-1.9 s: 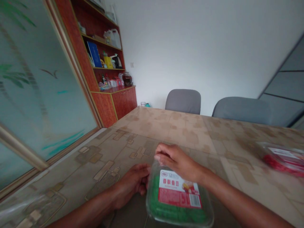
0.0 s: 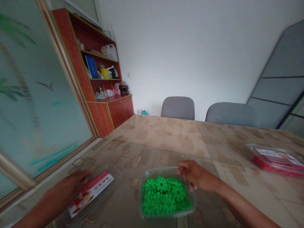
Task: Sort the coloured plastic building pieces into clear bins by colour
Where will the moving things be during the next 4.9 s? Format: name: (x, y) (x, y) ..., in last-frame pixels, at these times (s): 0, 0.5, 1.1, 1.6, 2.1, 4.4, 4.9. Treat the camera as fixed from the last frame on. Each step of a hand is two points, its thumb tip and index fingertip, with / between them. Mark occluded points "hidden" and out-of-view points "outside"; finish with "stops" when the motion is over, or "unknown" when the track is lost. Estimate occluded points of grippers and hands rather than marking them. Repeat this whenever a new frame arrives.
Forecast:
clear plastic tub: (167, 193) (160, 158) (154, 141) (149, 129) (138, 127) (139, 124) (139, 124)
bunch of green flower-shaped pieces: (165, 196) (158, 159) (154, 151) (157, 157) stops
clear lid with peanut snack label: (277, 156) (277, 156) (277, 156) (277, 156) (277, 156) (254, 150) (225, 169)
clear plastic tub: (277, 164) (277, 164) (277, 164) (277, 164) (277, 164) (251, 158) (222, 178)
bunch of red building pieces: (276, 165) (276, 165) (276, 165) (276, 165) (276, 165) (252, 160) (221, 178)
left hand: (88, 177)/(92, 179) (126, 163)/(128, 154) (145, 148)/(147, 132) (141, 138)/(140, 125) (135, 126)/(135, 127) (238, 152)/(235, 151) (202, 158)/(200, 157)
right hand: (176, 172)/(182, 179) (171, 146)/(171, 150) (166, 142)/(164, 136) (166, 146)/(164, 144) (156, 148)/(155, 144) (269, 159)/(271, 160) (244, 168)/(254, 190)

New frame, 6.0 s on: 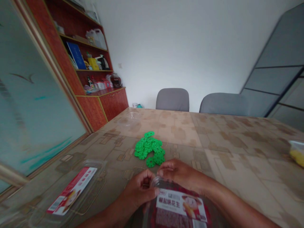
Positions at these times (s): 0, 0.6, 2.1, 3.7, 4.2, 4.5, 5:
clear lid with peanut snack label: (180, 206) (179, 207) (181, 208) (160, 176) (66, 172) (74, 175) (74, 175)
clear plastic tub: (179, 215) (177, 215) (179, 215) (178, 210) (177, 208) (169, 198) (137, 150)
bunch of red building pieces: (179, 217) (178, 218) (181, 218) (179, 211) (178, 209) (171, 197) (139, 150)
left hand: (159, 190)/(154, 187) (161, 191)/(153, 188) (160, 196)/(152, 191) (132, 160)/(133, 160) (45, 177)/(45, 175) unknown
right hand: (162, 178)/(163, 182) (157, 175)/(158, 179) (157, 177)/(160, 183) (190, 169)/(186, 180) (190, 206)/(199, 215) (179, 179)/(187, 191) (155, 133)/(152, 139)

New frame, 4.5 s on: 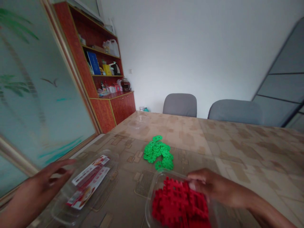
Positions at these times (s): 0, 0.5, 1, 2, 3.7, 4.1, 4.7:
clear plastic tub: (181, 203) (148, 153) (144, 135) (137, 119) stops
bunch of red building pieces: (180, 204) (148, 153) (144, 143) (146, 145) stops
clear lid with dark red snack label: hidden hidden hidden hidden hidden (221, 205) (172, 195)
clear plastic tub: hidden hidden hidden hidden hidden (221, 214) (171, 204)
bunch of lime green lattice pieces: hidden hidden hidden hidden hidden (220, 214) (170, 207)
right hand: (190, 185)/(198, 199) (165, 137)/(162, 143) (160, 148)/(159, 141) (162, 146)/(160, 141) unknown

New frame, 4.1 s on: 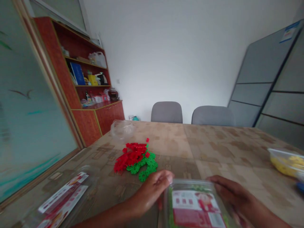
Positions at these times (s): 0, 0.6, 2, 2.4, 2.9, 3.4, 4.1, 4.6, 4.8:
clear lid with dark red snack label: (196, 205) (148, 202) (155, 216) (155, 216) (155, 219) (156, 221) (163, 211) (161, 209) (163, 206)
clear plastic tub: (196, 214) (151, 215) (157, 227) (157, 227) outside outside (165, 223) (164, 222) (165, 219)
bunch of lime green lattice pieces: (195, 214) (150, 218) outside outside outside outside (163, 226) (162, 225) (162, 222)
left hand: (173, 176)/(175, 184) (135, 180)/(137, 182) (143, 189)/(139, 194) (141, 185)/(139, 195) (145, 199)/(144, 207) outside/(142, 208) (148, 202)/(142, 196) (148, 196)/(146, 194) (147, 198)/(148, 190)

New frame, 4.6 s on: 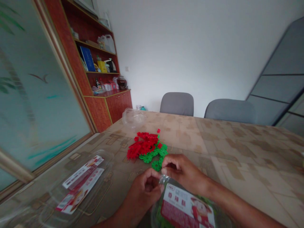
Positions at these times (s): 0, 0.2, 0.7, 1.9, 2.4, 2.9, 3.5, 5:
clear lid with dark red snack label: (186, 207) (187, 204) (188, 204) (184, 177) (83, 155) (90, 154) stops
clear plastic tub: (183, 216) (184, 213) (181, 215) (187, 207) (186, 197) (185, 196) (176, 196) (139, 120)
bunch of lime green lattice pieces: (181, 218) (180, 216) (176, 218) (186, 206) (185, 198) (184, 196) (173, 196) (152, 136)
left hand: (164, 188)/(161, 185) (162, 189)/(163, 181) (163, 183)/(158, 195) (155, 168)/(155, 176) (70, 157)/(66, 155) (80, 157)/(81, 158) (151, 177)/(160, 169) (136, 130)/(138, 116)
right hand: (163, 172)/(168, 177) (164, 169)/(169, 175) (176, 170)/(180, 186) (212, 162)/(199, 158) (195, 174)/(205, 189) (191, 178)/(205, 188) (182, 165)/(189, 178) (166, 142)/(161, 140)

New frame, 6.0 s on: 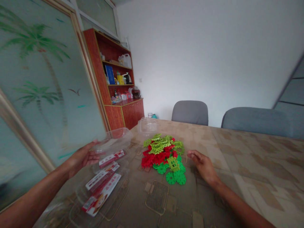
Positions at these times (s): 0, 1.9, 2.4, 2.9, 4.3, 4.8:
clear plastic tub: (113, 141) hidden (162, 124) (164, 124) stops
right hand: (191, 154)/(187, 154) (225, 165)/(219, 168) (261, 180)/(250, 181) (297, 190)/(280, 188) unknown

